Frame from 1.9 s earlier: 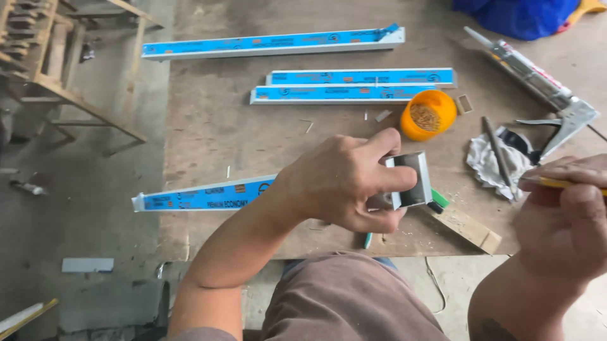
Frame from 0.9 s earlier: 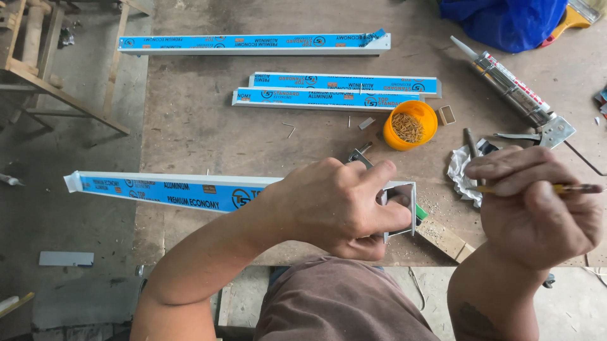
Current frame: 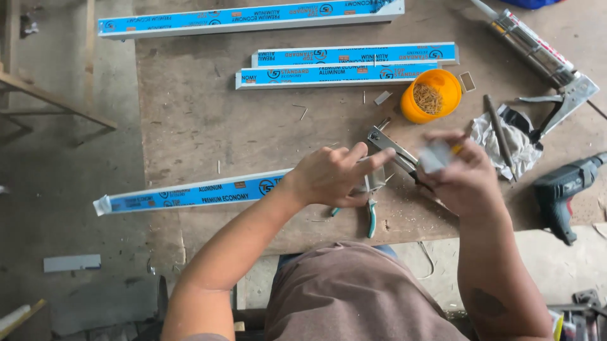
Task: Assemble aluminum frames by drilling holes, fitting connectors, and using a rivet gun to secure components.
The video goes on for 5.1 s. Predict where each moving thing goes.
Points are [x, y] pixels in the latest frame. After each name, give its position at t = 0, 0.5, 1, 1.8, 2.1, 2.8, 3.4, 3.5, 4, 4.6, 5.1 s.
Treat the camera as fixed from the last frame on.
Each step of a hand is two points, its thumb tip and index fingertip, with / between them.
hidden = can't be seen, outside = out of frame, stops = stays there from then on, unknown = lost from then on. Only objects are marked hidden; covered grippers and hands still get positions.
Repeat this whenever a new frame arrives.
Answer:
long aluminum tube with blue film and a notched end: [232, 190] [193, 189] [201, 189] stops
small aluminum angle bracket: [434, 156] [371, 186] [323, 185] [463, 222] [464, 216] [477, 215] [468, 222] [465, 220] [463, 221] [467, 219] [468, 217]
short yellow pencil: [457, 149] [364, 202] [324, 199] [452, 183] [492, 178] stops
dark teal electric drill: [564, 185] [564, 185] [564, 185] [564, 185] [564, 185] [578, 183] outside outside [566, 304] [533, 286] [530, 282]
left hand: [371, 194]/[390, 154] [317, 165]/[332, 137] [313, 200]/[319, 181] [461, 226]/[457, 226] [465, 223]/[460, 218] [468, 225]/[477, 207] [449, 218]/[468, 214] [442, 215]/[472, 205] [456, 228]/[471, 201] [455, 212]/[465, 196] [456, 208]/[466, 195]
right hand: [432, 178]/[419, 138] [393, 185]/[348, 182] [338, 180]/[309, 190] [489, 170]/[499, 165] [539, 196]/[570, 170] [557, 210]/outside outside outside [594, 338]/[580, 287] [549, 313]/[537, 263] [543, 304]/[532, 256]

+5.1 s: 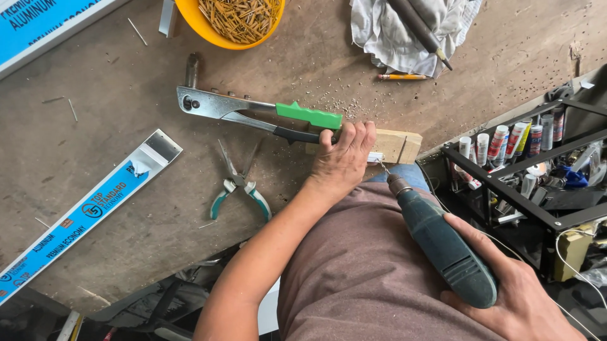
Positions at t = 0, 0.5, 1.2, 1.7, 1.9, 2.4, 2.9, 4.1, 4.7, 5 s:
dark teal electric drill: [443, 244] [447, 242] [450, 244] [449, 245] [443, 244] [440, 241] [445, 238] [448, 233] [440, 226] [420, 229]
right hand: [444, 298]/[444, 214] [441, 293]/[447, 203] [451, 292]/[452, 207] [450, 294]/[451, 208] [446, 291]/[444, 205] [447, 288]/[433, 196] [456, 280]/[433, 191] [461, 282]/[436, 195] [452, 279]/[430, 189] [436, 289]/[414, 196]

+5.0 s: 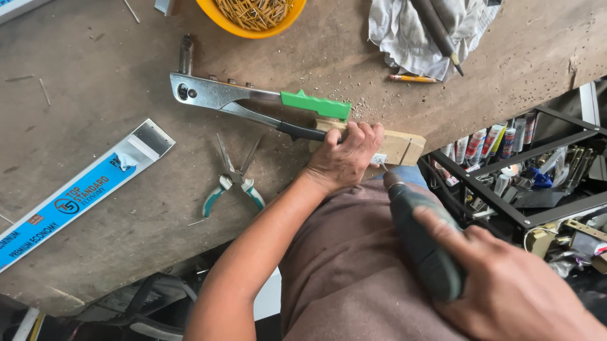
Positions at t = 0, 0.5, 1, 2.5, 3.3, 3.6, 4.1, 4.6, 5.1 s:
dark teal electric drill: [424, 237] [477, 239] [487, 238] [460, 251] [452, 249] [451, 249] [450, 248] [447, 250] [431, 260]
left hand: [363, 149]/[375, 123] [363, 154]/[377, 127] [379, 162]/[382, 116] [363, 158]/[375, 125] [371, 160]/[375, 125] stops
right hand: [439, 297]/[421, 204] [496, 297]/[475, 211] [493, 293]/[493, 212] [470, 301]/[459, 222] [463, 302]/[455, 216] [462, 303]/[454, 218] [461, 304]/[453, 218] [459, 303]/[447, 217] [448, 304]/[429, 211]

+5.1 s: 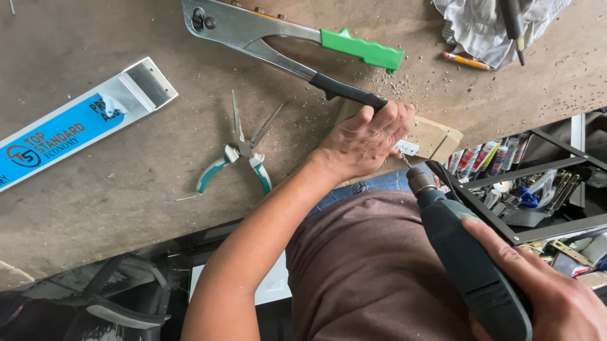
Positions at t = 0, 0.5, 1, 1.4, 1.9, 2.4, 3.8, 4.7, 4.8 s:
small aluminum angle bracket: [407, 148] [405, 146] [405, 147] [405, 146] [406, 146] [407, 146] [408, 147] [416, 136] [417, 138]
dark teal electric drill: [469, 265] [471, 256] [474, 256] [478, 253] [482, 254] [481, 254] [471, 232] outside outside
left hand: [399, 144]/[408, 107] [388, 127]/[399, 107] [394, 129]/[400, 105] [394, 129]/[397, 106] [394, 129]/[397, 106] [394, 128]/[399, 105] [393, 131]/[404, 108] [406, 151]/[435, 144] [418, 155]/[436, 148]
right hand: [485, 317]/[472, 210] [479, 312]/[468, 206] [487, 290]/[468, 206] [482, 274]/[467, 198] [487, 297]/[472, 199] [501, 307]/[475, 202] [513, 287]/[457, 210] outside outside

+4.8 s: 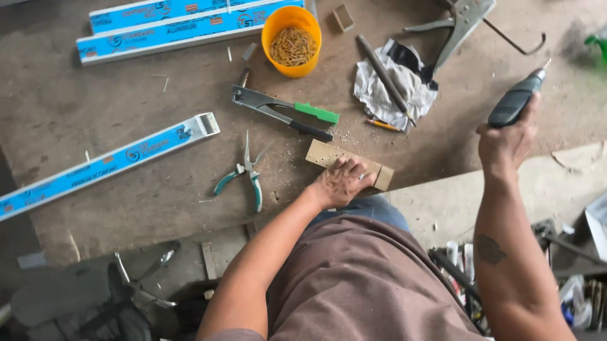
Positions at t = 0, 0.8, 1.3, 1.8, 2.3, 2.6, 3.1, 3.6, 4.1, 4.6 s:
small aluminum angle bracket: [361, 176] [316, 158] [289, 147] stops
dark teal electric drill: [514, 102] [483, 121] stops
rivet gun with green and black handles: [285, 110] [285, 110] [268, 109] [207, 124] [107, 254] [111, 331] [124, 318] [119, 219] [35, 297] outside
gold blind rivet: hidden hidden hidden hidden hidden hidden hidden hidden [159, 81] outside
left hand: [358, 183]/[369, 178] [327, 141]/[327, 137] [246, 172]/[242, 155] [202, 194]/[202, 159] [148, 272]/[139, 237] outside outside/[140, 330] [161, 243]/[184, 230] [128, 267]/[139, 287] [134, 266]/[141, 285]
right hand: [488, 130]/[542, 93] [364, 111]/[356, 83] [282, 132]/[290, 103] [230, 159]/[235, 143] [277, 38]/[268, 32] [291, 56]/[281, 46] [285, 48]/[284, 51] [296, 33]/[295, 33] [175, 68]/[186, 69] [12, 218]/[31, 205]

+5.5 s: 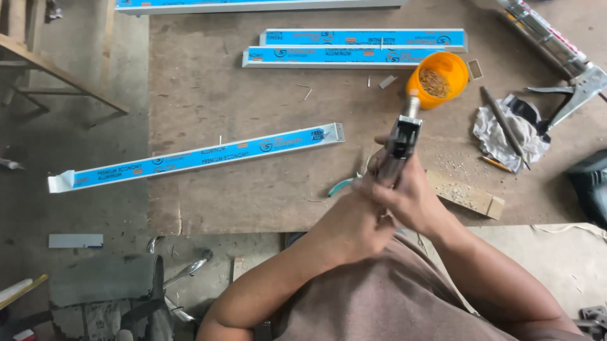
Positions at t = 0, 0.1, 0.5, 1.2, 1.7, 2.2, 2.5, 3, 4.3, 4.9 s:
long aluminum tube with blue film and a notched end: [199, 158] [199, 158] [198, 153] [215, 155] [202, 172] [232, 182] [235, 181] [237, 184] [245, 187] [230, 189]
small aluminum angle bracket: [407, 162] [407, 162] [407, 162] [401, 163] [406, 163] [415, 163] [433, 156] [395, 178] [396, 190] [373, 209]
rivet gun with green and black handles: [394, 166] [410, 151] [466, 125] [439, 131] stops
gold blind rivet: [414, 94] [400, 91] [410, 110] [408, 104] stops
left hand: [396, 206]/[390, 205] [399, 209]/[379, 201] [331, 149]/[330, 114] [323, 144]/[331, 115] [303, 178]/[308, 144] [342, 194]/[365, 189] [359, 196]/[367, 183] [350, 206]/[375, 187] [367, 212]/[384, 194] [344, 225]/[358, 208]
right hand: [359, 189]/[378, 142] [379, 173]/[384, 138] [437, 144]/[428, 130] [402, 159]/[398, 155] [413, 169]/[411, 163] [407, 172]/[415, 163] [451, 180]/[418, 155] [410, 198]/[387, 174] [395, 221]/[391, 188] [374, 230]/[379, 179]

